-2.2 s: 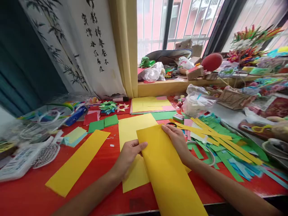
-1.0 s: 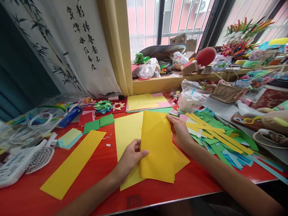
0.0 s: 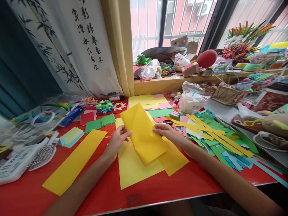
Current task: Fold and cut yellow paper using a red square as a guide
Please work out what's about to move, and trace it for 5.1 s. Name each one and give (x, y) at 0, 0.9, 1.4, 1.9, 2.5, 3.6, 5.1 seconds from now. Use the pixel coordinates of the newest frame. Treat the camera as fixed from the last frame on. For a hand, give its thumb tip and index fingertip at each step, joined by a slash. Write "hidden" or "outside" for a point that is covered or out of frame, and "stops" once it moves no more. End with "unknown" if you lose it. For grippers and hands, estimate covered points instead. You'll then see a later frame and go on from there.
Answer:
yellow paper sheet with a diagonal crease: (143, 133) (143, 130) (144, 126) (142, 128) (144, 129) (144, 130) (151, 169)
left hand: (133, 131)/(132, 128) (119, 121)/(118, 124) (116, 122)/(115, 125) (117, 123)/(116, 126) (120, 124)/(119, 125) (121, 125)/(121, 127) (134, 132)/(134, 138)
right hand: (153, 131)/(154, 135) (166, 114)/(159, 115) (170, 114)/(159, 115) (162, 119)/(158, 117) (164, 117)/(164, 121) (163, 117)/(161, 117) (152, 131)/(154, 135)

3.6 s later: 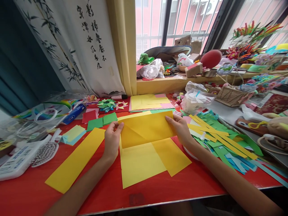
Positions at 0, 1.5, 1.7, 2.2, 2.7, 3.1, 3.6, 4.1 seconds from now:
yellow paper sheet with a diagonal crease: (147, 130) (153, 169) (154, 168) (154, 167) (154, 168) (154, 168) (149, 183) (142, 172)
left hand: (124, 124)/(123, 126) (137, 132)/(137, 137) (136, 132)/(136, 136) (136, 132)/(136, 137) (138, 132)/(136, 136) (135, 132)/(134, 137) (145, 143)/(147, 147) (131, 129)/(133, 133)
right hand: (167, 117)/(164, 116) (155, 131)/(156, 135) (155, 129)/(155, 134) (156, 129)/(156, 131) (156, 129)/(156, 132) (154, 132)/(154, 137) (144, 146)/(149, 152) (143, 147)/(145, 152)

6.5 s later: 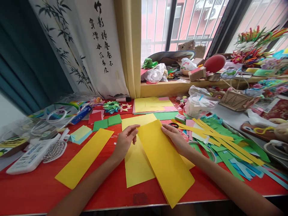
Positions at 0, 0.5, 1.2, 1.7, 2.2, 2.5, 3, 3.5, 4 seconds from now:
yellow paper sheet with a diagonal crease: (162, 157) (163, 158) (165, 164) (163, 165) (163, 164) (162, 162) (162, 162) (162, 164) (163, 166)
left hand: (138, 130)/(140, 126) (139, 131)/(140, 131) (140, 131)/(142, 134) (139, 130)/(140, 136) (141, 132)/(141, 134) (142, 135)/(143, 130) (142, 135)/(142, 131) (142, 135)/(140, 136) (142, 136)/(137, 139)
right hand: (162, 127)/(157, 124) (162, 128)/(159, 119) (160, 131)/(156, 130) (159, 132)/(157, 136) (159, 132)/(157, 135) (159, 131)/(157, 133) (160, 130)/(155, 132) stops

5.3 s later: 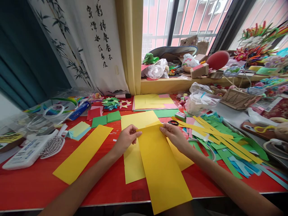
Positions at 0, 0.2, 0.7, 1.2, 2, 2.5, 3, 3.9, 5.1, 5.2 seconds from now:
yellow paper sheet with a diagonal crease: (161, 163) (161, 163) (159, 178) (158, 176) (146, 154) (139, 144) (124, 123) (153, 154) (156, 128) (152, 126)
left hand: (142, 132)/(138, 133) (142, 133)/(138, 134) (150, 143)/(149, 144) (146, 139)/(147, 144) (130, 124)/(131, 128) (123, 119)/(123, 122) (102, 110)/(104, 110) (136, 127)/(133, 126) (139, 132)/(140, 126) (135, 128)/(137, 122)
right hand: (161, 128)/(162, 133) (161, 127)/(161, 133) (149, 142)/(157, 148) (148, 143)/(154, 150) (151, 139)/(153, 145) (155, 137)/(157, 142) (160, 127)/(163, 133) (158, 132)/(153, 131) (180, 114)/(180, 113) (177, 114)/(176, 113)

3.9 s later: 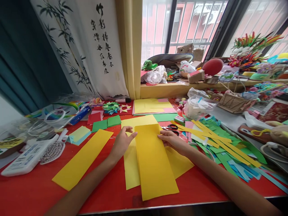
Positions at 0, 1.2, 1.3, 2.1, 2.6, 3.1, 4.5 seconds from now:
yellow paper sheet with a diagonal crease: (153, 159) (156, 132) (152, 131) (151, 131) (154, 131) stops
left hand: (136, 132)/(134, 130) (139, 136)/(140, 130) (136, 132)/(138, 126) (130, 126)/(131, 123) (131, 128)/(132, 125) stops
right hand: (158, 136)/(153, 135) (179, 118)/(179, 118) (176, 119)/(175, 118) (174, 119)/(172, 121) (175, 120)/(174, 115) (174, 119)/(173, 121) (175, 118)/(177, 124)

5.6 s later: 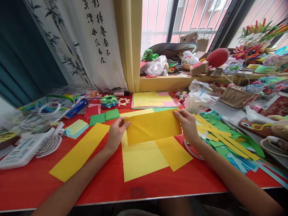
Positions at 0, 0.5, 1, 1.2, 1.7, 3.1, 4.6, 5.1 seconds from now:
yellow paper sheet with a diagonal crease: (153, 127) (151, 134) (152, 134) (151, 133) (150, 134) stops
left hand: (130, 122)/(130, 119) (131, 132)/(139, 127) (143, 141)/(155, 140) (142, 140)/(155, 141) (145, 141)/(155, 140) (149, 147)/(155, 145) (114, 157)/(127, 152) (119, 157)/(124, 149)
right hand: (176, 112)/(174, 115) (165, 121)/(168, 126) (165, 122)/(166, 126) (165, 122)/(166, 126) (165, 122)/(165, 125) (162, 154)/(155, 145) (183, 149)/(177, 143) (184, 151)/(177, 142)

